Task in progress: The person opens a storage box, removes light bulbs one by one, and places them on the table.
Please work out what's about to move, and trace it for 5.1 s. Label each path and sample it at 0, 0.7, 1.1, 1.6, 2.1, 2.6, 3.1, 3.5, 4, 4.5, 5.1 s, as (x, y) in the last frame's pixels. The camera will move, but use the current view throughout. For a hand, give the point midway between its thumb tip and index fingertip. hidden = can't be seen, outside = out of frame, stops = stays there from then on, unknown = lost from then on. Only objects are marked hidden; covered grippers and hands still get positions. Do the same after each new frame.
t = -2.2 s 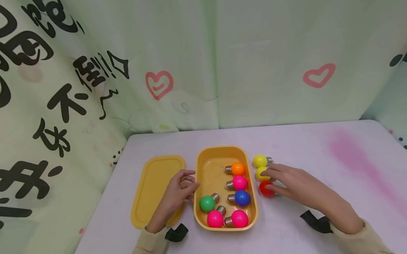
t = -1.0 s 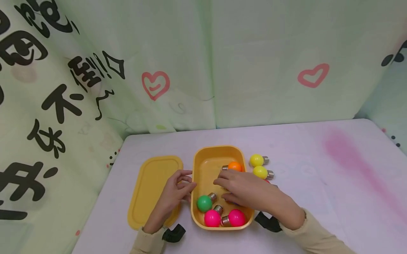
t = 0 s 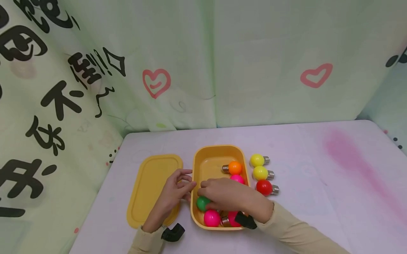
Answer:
green light bulb: (204, 203) (204, 204) (205, 203) (207, 196) (218, 194) (230, 191) (243, 190) (257, 191) (265, 197) (267, 201) (267, 200)
right hand: (208, 203) (207, 205) (209, 204) (211, 197) (221, 196) (234, 193) (247, 193) (259, 193) (266, 200) (268, 204) (270, 202)

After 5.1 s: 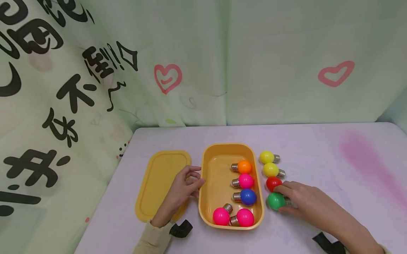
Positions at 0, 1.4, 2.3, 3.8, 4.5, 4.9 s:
pink light bulb: (222, 215) (222, 215) (222, 215) (221, 215) (223, 210) (236, 204)
right hand: (280, 204) (260, 199) (234, 204) (222, 216) (227, 212) (239, 207)

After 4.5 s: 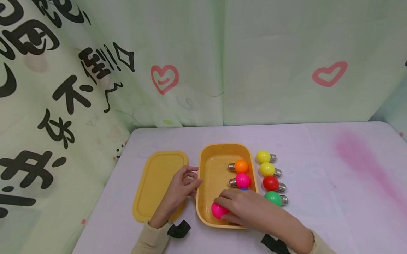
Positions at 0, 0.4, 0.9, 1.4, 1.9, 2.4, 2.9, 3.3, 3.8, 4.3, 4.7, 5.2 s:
pink light bulb: (221, 210) (233, 203) (247, 201) (263, 201) (274, 206) (278, 214) (278, 217) (276, 216) (276, 214) (276, 219) stops
right hand: (224, 212) (236, 207) (251, 203) (265, 205) (274, 210) (278, 220) (277, 219) (277, 219) (278, 218) (277, 214) (271, 208) (258, 201)

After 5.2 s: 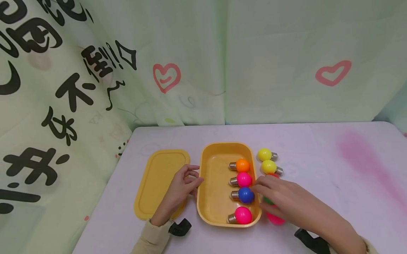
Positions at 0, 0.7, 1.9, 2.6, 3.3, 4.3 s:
pink light bulb: (242, 216) (242, 216) (239, 215) (244, 203) (257, 192) (279, 176)
right hand: (259, 200) (240, 207) (236, 219) (241, 209) (254, 196) (275, 181)

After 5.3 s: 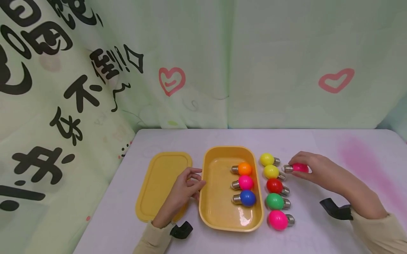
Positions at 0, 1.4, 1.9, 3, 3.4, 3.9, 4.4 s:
right hand: (293, 173) (296, 166) (295, 165) (270, 164) (258, 165) (249, 168) (245, 168)

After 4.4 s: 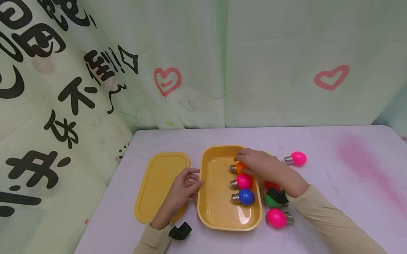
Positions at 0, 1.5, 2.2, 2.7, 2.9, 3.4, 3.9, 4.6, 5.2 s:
orange light bulb: (241, 168) (239, 167) (243, 169) (253, 169) (259, 168) (278, 165) (291, 167) (299, 173) (300, 174)
right hand: (243, 167) (240, 168) (247, 174) (256, 173) (261, 174) (279, 171) (291, 172) (297, 178) (299, 181)

